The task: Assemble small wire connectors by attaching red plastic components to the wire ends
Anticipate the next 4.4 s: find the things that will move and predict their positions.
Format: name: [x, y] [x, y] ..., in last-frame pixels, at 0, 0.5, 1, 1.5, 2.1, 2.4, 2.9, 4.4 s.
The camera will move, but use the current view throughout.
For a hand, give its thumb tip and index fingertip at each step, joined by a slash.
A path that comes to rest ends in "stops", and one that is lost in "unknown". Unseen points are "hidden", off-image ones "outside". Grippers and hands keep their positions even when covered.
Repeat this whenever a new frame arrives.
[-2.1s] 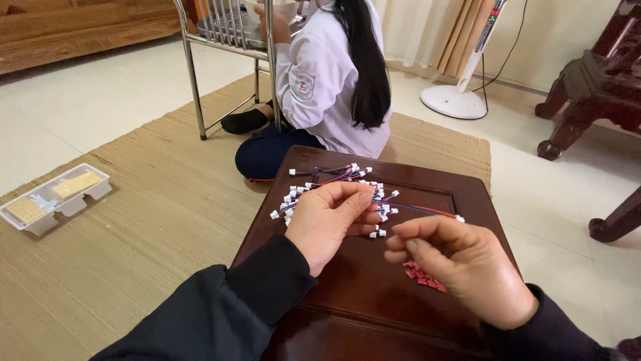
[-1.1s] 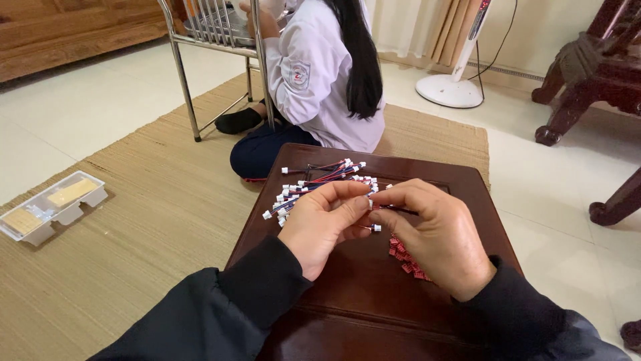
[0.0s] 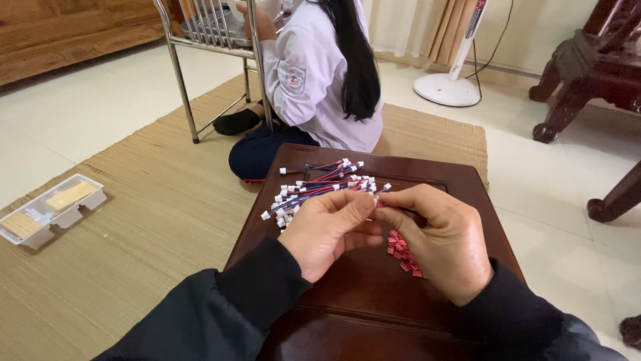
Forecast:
red and blue wire with white plugs: [399, 210] [403, 215] [387, 211] [384, 217] [384, 308] stops
red and blue wire with white plugs: [314, 167] [314, 167] [314, 167] [314, 167] [314, 167] [315, 172] [399, 139] [392, 170]
left hand: [365, 200]/[376, 203] [365, 206]/[371, 210] [368, 209]/[372, 217] [366, 213]/[370, 222] [283, 171]/[285, 166] [284, 177]/[280, 177] [354, 169]/[357, 162] [357, 191]/[363, 184]
right hand: [383, 216]/[382, 203] [383, 220]/[377, 207] [387, 222]/[380, 213] [389, 228]/[382, 220] [363, 278]/[363, 277] [412, 228]/[408, 221] [394, 251]/[395, 248] [376, 269]/[379, 262]

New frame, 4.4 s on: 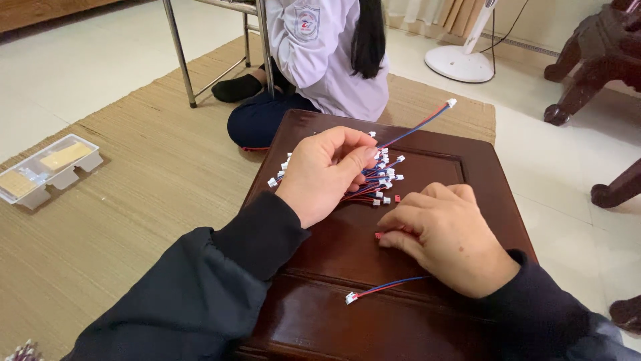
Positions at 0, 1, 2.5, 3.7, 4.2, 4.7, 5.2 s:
red and blue wire with white plugs: [415, 129] [436, 155] [425, 190] [402, 199] [371, 288] [409, 304] [409, 304]
red and blue wire with white plugs: hidden hidden hidden hidden hidden [329, 145] [345, 124]
small red plastic clip: [380, 236] hidden [398, 185] hidden hidden hidden hidden
left hand: [367, 157]/[373, 149] [375, 170]/[387, 163] [386, 189]/[393, 165] [378, 200]/[396, 152] [300, 149]/[297, 144] [293, 154]/[299, 149] [315, 120]/[327, 112]
right hand: [383, 240]/[386, 232] [406, 203]/[396, 188] [402, 199]/[399, 187] [396, 206]/[390, 203] [368, 270]/[368, 272] [426, 195]/[419, 190] [391, 197]/[396, 197]

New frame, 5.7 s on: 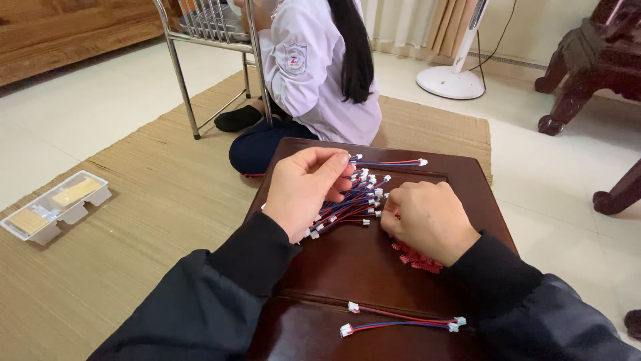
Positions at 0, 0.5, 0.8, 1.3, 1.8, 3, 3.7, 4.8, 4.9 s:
red and blue wire with white plugs: [389, 163] [388, 165] [400, 172] [411, 174] [374, 181] [393, 197] [394, 199] [393, 289] [393, 289]
small red plastic clip: hidden [369, 209] [371, 205] [374, 198] [378, 191] hidden [375, 196] hidden hidden
left hand: [344, 156]/[347, 153] [347, 163]/[348, 162] [348, 164]/[354, 161] [354, 175]/[361, 170] [356, 177]/[362, 176] [367, 192]/[371, 174] [365, 194]/[366, 173] [289, 164]/[290, 154] [286, 176]/[286, 170]
right hand: [384, 212]/[398, 215] [389, 219]/[371, 202] [383, 211]/[371, 196] [386, 214]/[378, 200] [387, 202]/[387, 192] [380, 209]/[374, 196] [379, 205]/[377, 195] [374, 248]/[370, 248] [391, 223]/[385, 219]

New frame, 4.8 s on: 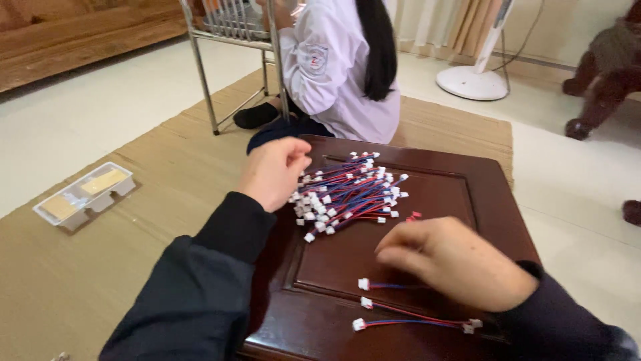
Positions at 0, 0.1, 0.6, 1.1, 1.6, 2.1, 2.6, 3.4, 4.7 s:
red and blue wire with white plugs: hidden hidden hidden [334, 173] [344, 102] [412, 170] [419, 164] [419, 202] [401, 209]
small red plastic clip: hidden hidden hidden hidden [415, 215] hidden hidden [402, 197] hidden
left hand: [307, 162]/[308, 152] [303, 173]/[304, 168] [300, 180]/[304, 176] [299, 182]/[306, 177] [321, 150]/[321, 133] [392, 176]/[393, 170] [380, 183]/[385, 173] [391, 192]/[397, 178] [386, 210]/[391, 209]
right hand: [392, 251]/[388, 251] [410, 227]/[404, 222] [426, 221]/[422, 217] [413, 221]/[415, 219] [423, 209]/[423, 210] [421, 213]/[430, 212] [421, 213]/[410, 194] [408, 207]/[404, 196] [403, 216]/[395, 210]

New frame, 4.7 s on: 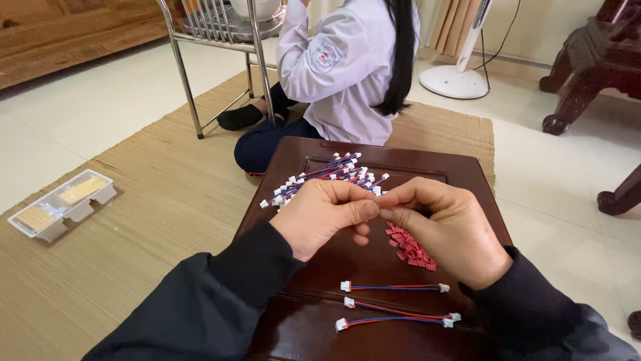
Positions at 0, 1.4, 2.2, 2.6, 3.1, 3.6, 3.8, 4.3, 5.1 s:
red and blue wire with white plugs: [387, 208] [402, 272] stops
red and blue wire with white plugs: hidden [329, 159] [403, 147] [403, 150] [403, 163] [403, 174] [404, 173] [405, 174] [416, 178]
left hand: [372, 209]/[378, 208] [289, 178]/[289, 174] [363, 164]/[366, 155] [362, 167]/[366, 157] [365, 181]/[371, 170] [368, 180]/[373, 173] [370, 180]/[374, 173] [370, 180]/[376, 173] [379, 185]/[386, 178]
right hand: [389, 215]/[381, 209] [411, 215]/[409, 210] [395, 233]/[399, 225] [396, 214]/[397, 207] [411, 243]/[411, 238] [406, 239]/[414, 239] [405, 237]/[413, 236] [411, 235]/[421, 235] [436, 238]/[440, 231]

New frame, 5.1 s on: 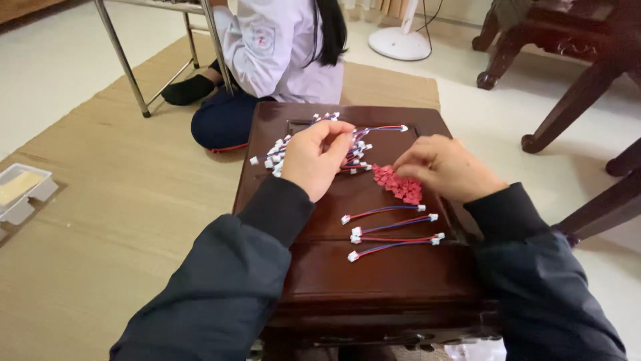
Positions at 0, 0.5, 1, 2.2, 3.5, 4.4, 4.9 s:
red and blue wire with white plugs: [380, 128] [368, 125] [369, 128] [372, 135] [363, 149] [372, 150] [371, 155]
left hand: [349, 137]/[354, 131] [337, 134]/[341, 127] [337, 136]/[341, 130] [343, 142]/[347, 135] [344, 142]/[343, 129] [348, 146]/[344, 131] [350, 149]/[349, 129]
right hand: [398, 178]/[401, 172] [395, 199]/[397, 186] [403, 201]/[402, 181] [390, 193]/[394, 191] [365, 155]/[357, 145] [357, 159]/[355, 151] [358, 162]/[355, 154]

